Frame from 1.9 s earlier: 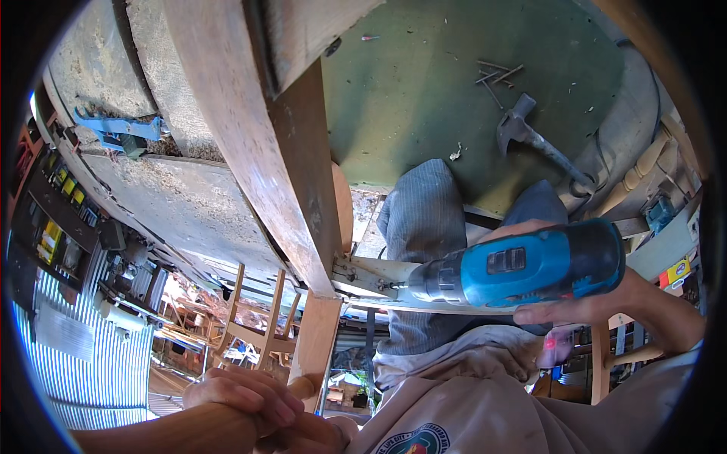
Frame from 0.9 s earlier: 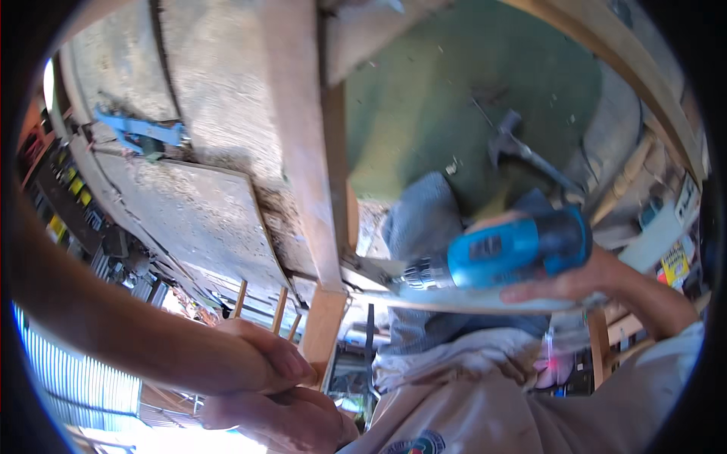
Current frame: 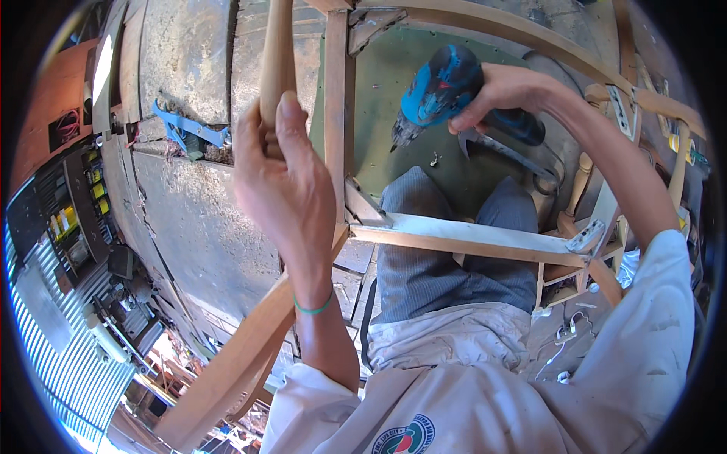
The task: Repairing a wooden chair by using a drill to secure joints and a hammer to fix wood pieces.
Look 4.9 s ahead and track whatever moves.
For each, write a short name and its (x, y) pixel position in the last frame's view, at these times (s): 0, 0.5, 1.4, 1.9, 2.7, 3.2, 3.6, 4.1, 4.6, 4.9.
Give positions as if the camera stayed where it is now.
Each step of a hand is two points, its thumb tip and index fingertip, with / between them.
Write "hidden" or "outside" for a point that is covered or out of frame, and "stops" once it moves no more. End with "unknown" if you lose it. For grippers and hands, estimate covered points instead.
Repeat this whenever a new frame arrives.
blue cordless drill: (449, 93) (540, 308) outside (519, 394) (512, 343) (518, 339) (519, 347) (519, 347) (519, 347) hidden
wooden chair frame: (466, 238) (479, 229) (479, 197) (479, 197) (479, 197) (479, 197) (479, 197) (479, 197) (479, 197) (474, 213)
left hand: (291, 93)/(281, 101) (384, 244)/(389, 226) (376, 275)/(369, 260) (375, 278)/(370, 263) (391, 281)/(388, 264) (396, 286)/(394, 266) (478, 427)/(494, 416) (401, 394)/(399, 376) (283, 99)/(202, 93) (278, 82)/(275, 92)
right hand: (460, 130)/(452, 117) (511, 211)/(518, 172) (510, 348)/(542, 306) (513, 329)/(538, 314) (487, 295)/(498, 285) (491, 306)/(507, 289) (505, 305)/(520, 290) (517, 302)/(530, 288) (654, 218)/(682, 215) (647, 169)/(657, 171)

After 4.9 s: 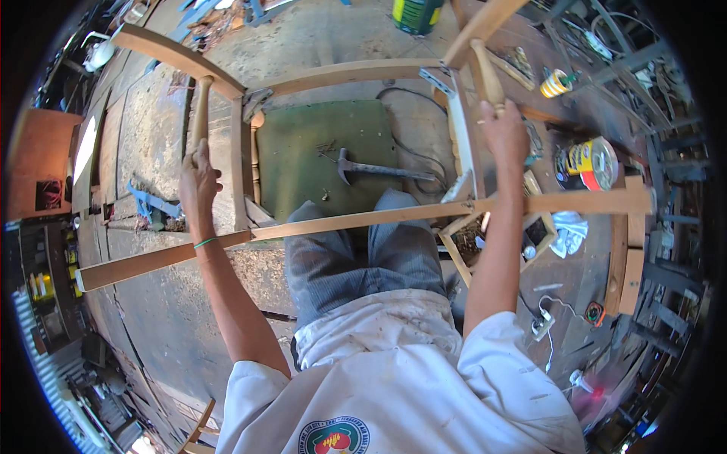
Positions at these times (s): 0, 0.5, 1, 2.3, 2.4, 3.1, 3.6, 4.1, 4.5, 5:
wooden chair frame: (361, 219) (360, 221) (358, 222) (363, 230) (365, 234) (354, 239) (356, 234) (353, 238) (354, 237) (362, 230)
left hand: (207, 142)/(208, 155) (205, 141)/(204, 153) (226, 165)/(205, 150) (192, 134)/(200, 140) (198, 138)/(203, 135) (203, 148)/(198, 126) (211, 132)/(211, 118) (204, 144)/(202, 125) (186, 161)/(185, 166) (178, 162)/(175, 180)
right hand: (485, 104)/(507, 104) (500, 101)/(516, 103) (489, 122)/(506, 105) (508, 100)/(502, 104) (519, 107)/(513, 105) (537, 87)/(529, 96) (537, 82)/(531, 79) (539, 86)/(530, 79) (512, 79)/(509, 78) (499, 67)/(500, 69)

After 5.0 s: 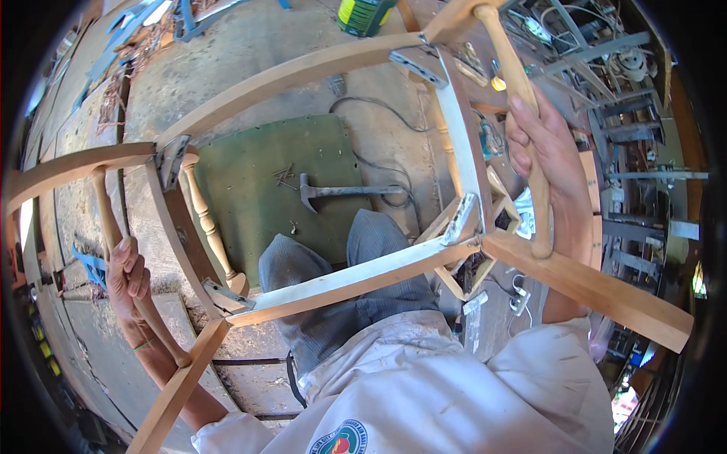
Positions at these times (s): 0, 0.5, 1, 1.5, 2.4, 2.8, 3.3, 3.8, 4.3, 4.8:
wooden chair frame: (352, 281) (361, 272) (361, 271) (390, 267) (394, 268) (378, 267) (376, 265) (384, 260) (381, 255) (363, 250)
left hand: (119, 241)/(123, 264) (111, 251)/(115, 267) (112, 251)/(116, 270) (120, 229)/(122, 243) (115, 220)/(116, 234) (127, 200)/(129, 209) (121, 211)/(132, 198) (253, 331)/(255, 326) (350, 249)/(334, 220) (362, 247)/(337, 241)
right hand: (512, 95)/(502, 89) (503, 76)/(490, 68) (517, 77)/(492, 68) (664, 206)/(648, 180) (669, 172)/(658, 170) (624, 144)/(617, 144) (607, 138)/(603, 135) (608, 139)/(606, 136) (606, 142)/(605, 138) (615, 144)/(614, 151)

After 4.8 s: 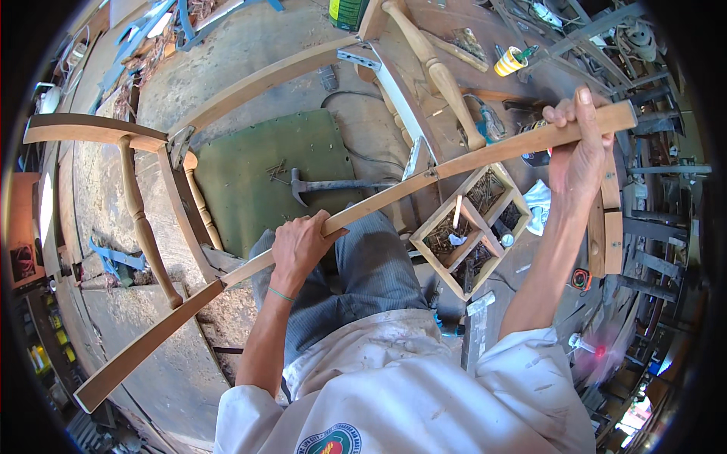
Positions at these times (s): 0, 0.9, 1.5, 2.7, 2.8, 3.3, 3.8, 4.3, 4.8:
wooden chair frame: (332, 224) (335, 217) (357, 222) (337, 229) (339, 229) (341, 215) (350, 217) (350, 212) (340, 213)
left hand: (347, 231)/(324, 227) (353, 236)/(335, 217) (348, 227)/(327, 218) (348, 222)/(320, 219) (350, 225)/(322, 219) (424, 169)/(417, 168) (418, 169)/(413, 165) (417, 170)/(411, 161) (422, 176)/(409, 162)
right hand: (584, 94)/(587, 104) (596, 111)/(593, 118) (557, 80)/(559, 79) (560, 88)/(560, 83) (568, 97)/(568, 92) (603, 128)/(591, 116) (595, 120)/(585, 106) (599, 125)/(589, 105) (611, 150)/(600, 119)

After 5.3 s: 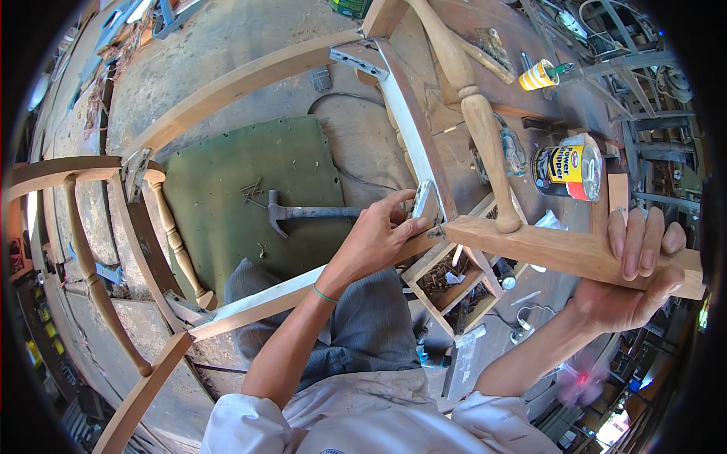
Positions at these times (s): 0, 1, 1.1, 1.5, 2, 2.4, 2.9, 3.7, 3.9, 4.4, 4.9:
wooden chair frame: (316, 284) (303, 274) (302, 270) (300, 270) (303, 276) (306, 280) (308, 282) (326, 278) stops
left hand: (429, 221)/(411, 195) (419, 217)/(411, 197) (419, 218)/(411, 197) (415, 215)/(409, 196) (420, 216)/(412, 198) (419, 217)/(412, 200) (420, 215)/(412, 200) (245, 185)/(253, 181) (246, 182)/(251, 179) (247, 190)/(251, 182) (252, 205)/(255, 201)
right hand: (679, 290)/(668, 248) (665, 288)/(660, 230) (665, 285)/(660, 232) (664, 283)/(658, 231) (662, 292)/(657, 236) (666, 293)/(665, 236) (668, 287)/(664, 237) (671, 270)/(666, 218) (616, 272)/(607, 227) (357, 245)/(349, 224) (334, 219)/(328, 206)

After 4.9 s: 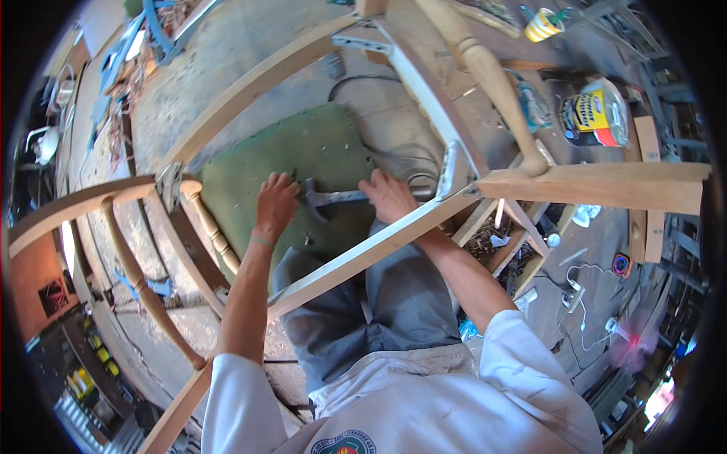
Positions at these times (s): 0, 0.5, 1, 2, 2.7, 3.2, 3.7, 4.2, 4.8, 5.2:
claw hammer: (346, 196) (372, 226) (433, 259) (581, 165) (559, 150) (561, 144) (565, 141) (553, 134) (565, 133) hidden
small metal nail: hidden (350, 134) (495, 157) (493, 162) (494, 166) stops
left hand: (295, 196)/(297, 191) (349, 141)/(353, 131) (497, 156)/(497, 146) (493, 166)/(493, 157) stops
right hand: (377, 197)/(370, 186) (396, 232)/(396, 221) (459, 271)/(463, 254) (592, 222)/(589, 217) (586, 202)/(575, 170) (575, 202)/(572, 161) (583, 203)/(583, 161) (575, 206)/(575, 158) (575, 214)/(576, 158) unknown

